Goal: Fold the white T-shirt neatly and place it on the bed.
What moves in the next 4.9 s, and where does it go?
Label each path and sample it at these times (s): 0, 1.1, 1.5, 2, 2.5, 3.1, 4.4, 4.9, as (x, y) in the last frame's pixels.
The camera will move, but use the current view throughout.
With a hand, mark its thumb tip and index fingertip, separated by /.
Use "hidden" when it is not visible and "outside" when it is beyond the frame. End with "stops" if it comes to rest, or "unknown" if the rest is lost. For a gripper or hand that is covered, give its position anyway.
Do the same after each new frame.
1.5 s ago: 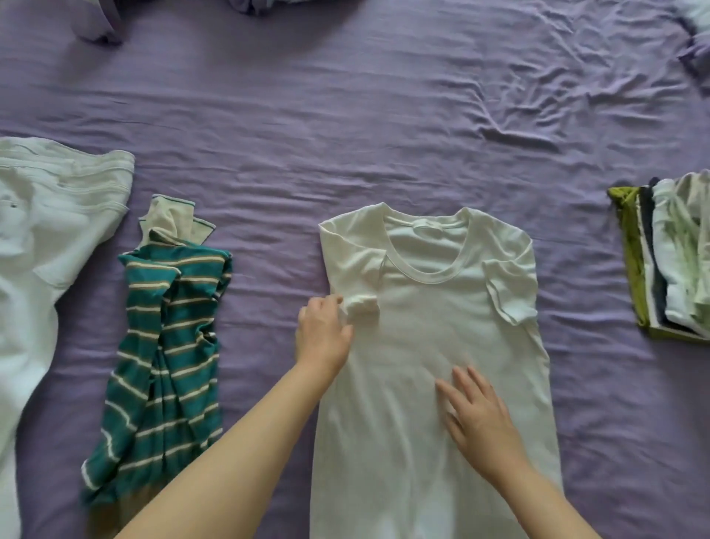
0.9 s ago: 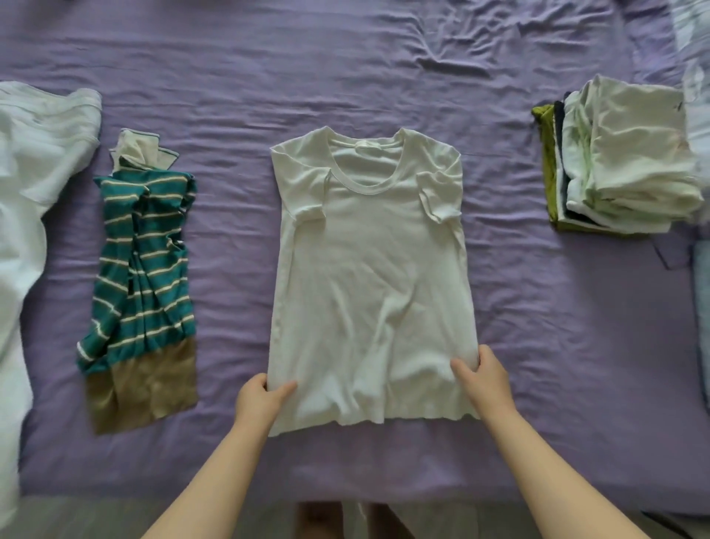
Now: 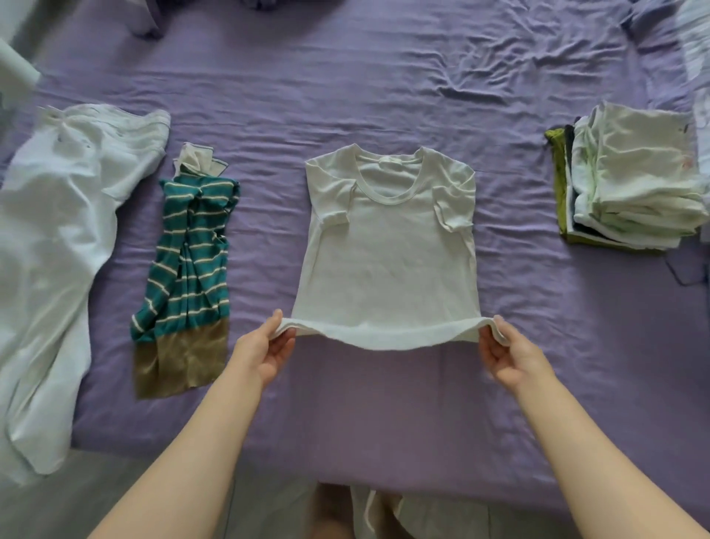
white T-shirt: (388, 258) (391, 213) (388, 216) (392, 199) (380, 185) (427, 191) (683, 99) (687, 139)
left hand: (284, 313)/(285, 323) (341, 171)/(334, 168) (319, 184)/(300, 174) (318, 240)/(319, 247) (307, 231)/(303, 235) (443, 233)/(445, 226) (628, 99)/(622, 91) (618, 200)/(618, 171)
right hand: (489, 320)/(492, 323) (431, 182)/(434, 169) (430, 182)/(440, 162) (306, 187)/(311, 180) (322, 178)/(326, 173) (459, 180)/(462, 154) (699, 101)/(704, 78) (663, 193)/outside

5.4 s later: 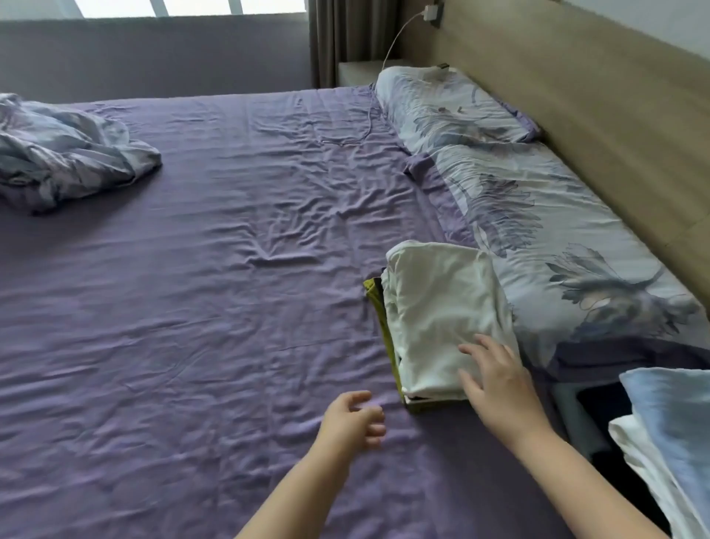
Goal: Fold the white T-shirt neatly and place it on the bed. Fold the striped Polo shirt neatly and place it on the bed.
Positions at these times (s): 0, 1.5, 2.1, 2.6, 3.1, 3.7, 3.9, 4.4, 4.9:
left hand: (379, 413)/(372, 397) outside outside outside unknown
right hand: (460, 371)/(459, 346) outside outside outside unknown

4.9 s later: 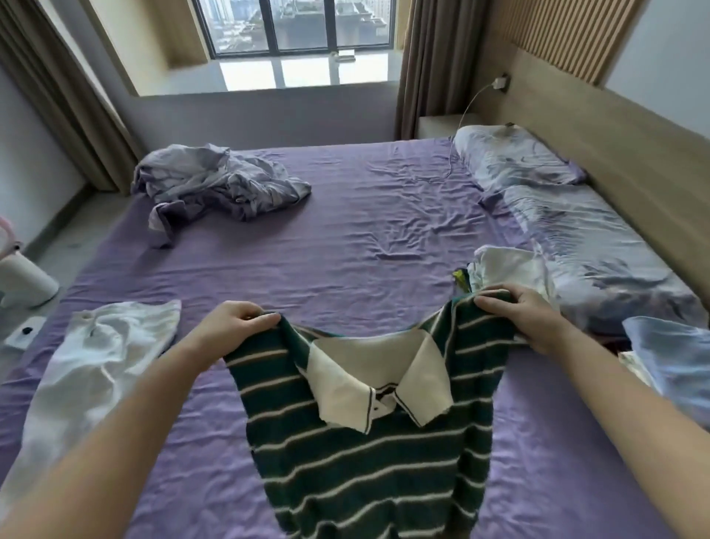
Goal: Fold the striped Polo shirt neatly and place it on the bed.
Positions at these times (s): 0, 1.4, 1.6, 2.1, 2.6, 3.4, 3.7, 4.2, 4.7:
green striped polo shirt: (375, 439) (381, 436) (380, 430) (378, 407) (379, 406) (381, 420) stops
left hand: (282, 314)/(273, 331) (362, 391)/(354, 388) (357, 381)/(354, 383) (345, 335)/(338, 334) (343, 338)/(341, 336) (373, 393)/(374, 380) (374, 392)/(372, 387) (374, 389)/(376, 387) (379, 385)/(377, 386)
right hand: (474, 301)/(472, 294) (380, 396)/(378, 383) (379, 387)/(378, 387) (379, 333)/(380, 331) (389, 326)/(391, 328) (381, 395)/(379, 393) (380, 392)/(378, 392) (377, 389)/(375, 389) (379, 387)/(376, 385)

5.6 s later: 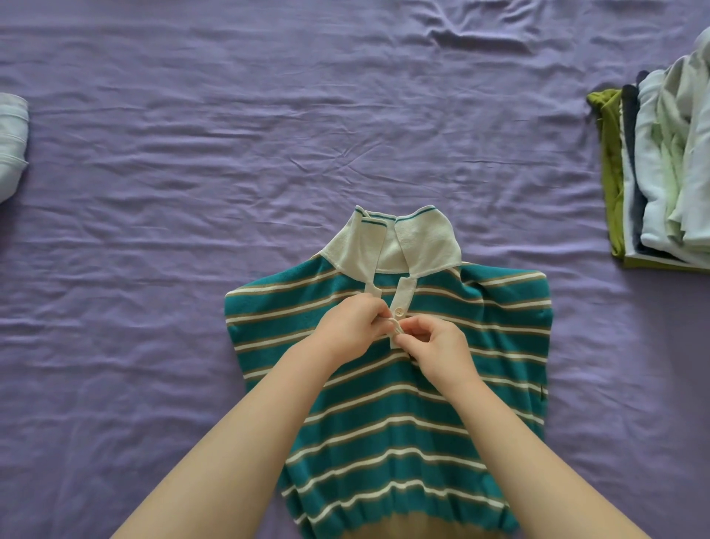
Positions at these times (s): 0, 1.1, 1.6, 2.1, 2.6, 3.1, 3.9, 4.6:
green striped polo shirt: (394, 383) (395, 379) (395, 376) (395, 375) (397, 377) (398, 375) (399, 360) (397, 352)
left hand: (394, 318)/(390, 319) (381, 308)/(379, 296) (387, 301)/(389, 297) (395, 299)/(396, 295) (386, 298)/(388, 296) (394, 302)/(388, 300) (364, 223)/(342, 184) (335, 224)/(342, 228)
right hand: (392, 332)/(391, 320) (397, 305)/(394, 305) (394, 301)/(391, 302) (393, 301)/(390, 301) (395, 307)/(390, 300) (399, 304)/(393, 303) (428, 225)/(432, 194) (394, 218)/(395, 197)

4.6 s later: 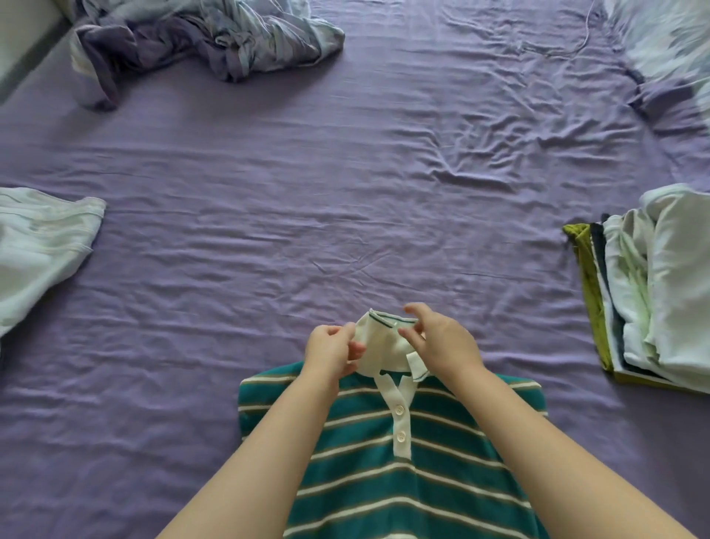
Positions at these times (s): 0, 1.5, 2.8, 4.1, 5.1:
green striped polo shirt: (399, 456) (390, 449) (400, 466) (409, 427) (408, 484)
left hand: (349, 323)/(354, 328) (335, 376)/(333, 365) (349, 340)/(344, 346) (382, 314)/(395, 307) (359, 509)/(354, 459)
right hand: (400, 322)/(402, 303) (419, 329)/(427, 306) (438, 349)/(439, 349) (439, 319)/(424, 304) outside/(454, 519)

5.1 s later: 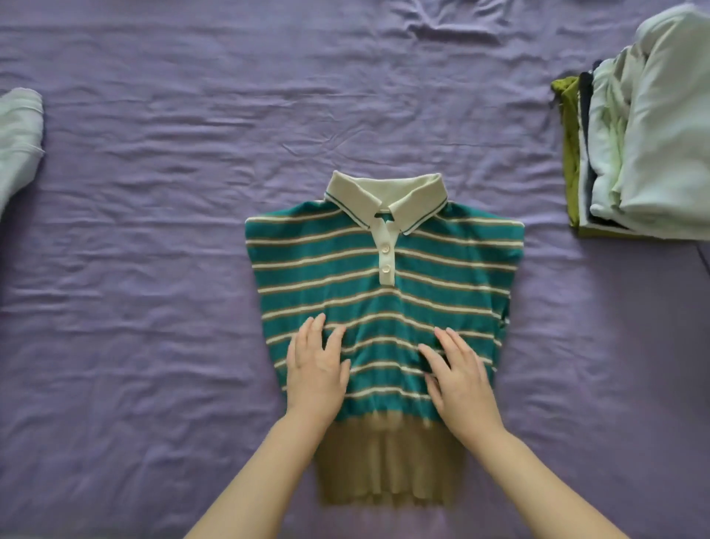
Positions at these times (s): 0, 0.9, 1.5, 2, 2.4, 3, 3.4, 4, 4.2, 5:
green striped polo shirt: (386, 333) (387, 325) (387, 337) (385, 346) (389, 339) (384, 275) (382, 275) (381, 274) (376, 273) (410, 268)
left hand: (345, 354)/(339, 319) (368, 488)/(367, 484) (330, 450)/(300, 444) (315, 478)/(315, 507) (309, 409)/(322, 420) (318, 225)/(323, 234) (307, 273)/(286, 258) (255, 321)/(254, 311) (259, 325)/(259, 312) (401, 311)/(404, 286)
right hand: (432, 390)/(425, 356) (419, 487)/(417, 482) (446, 468)/(466, 454) (458, 478)/(465, 490) (468, 413)/(462, 414) (442, 229)/(446, 210) (402, 250)/(404, 214) (323, 289)/(322, 263) (266, 258)/(281, 228) (413, 214)/(404, 207)

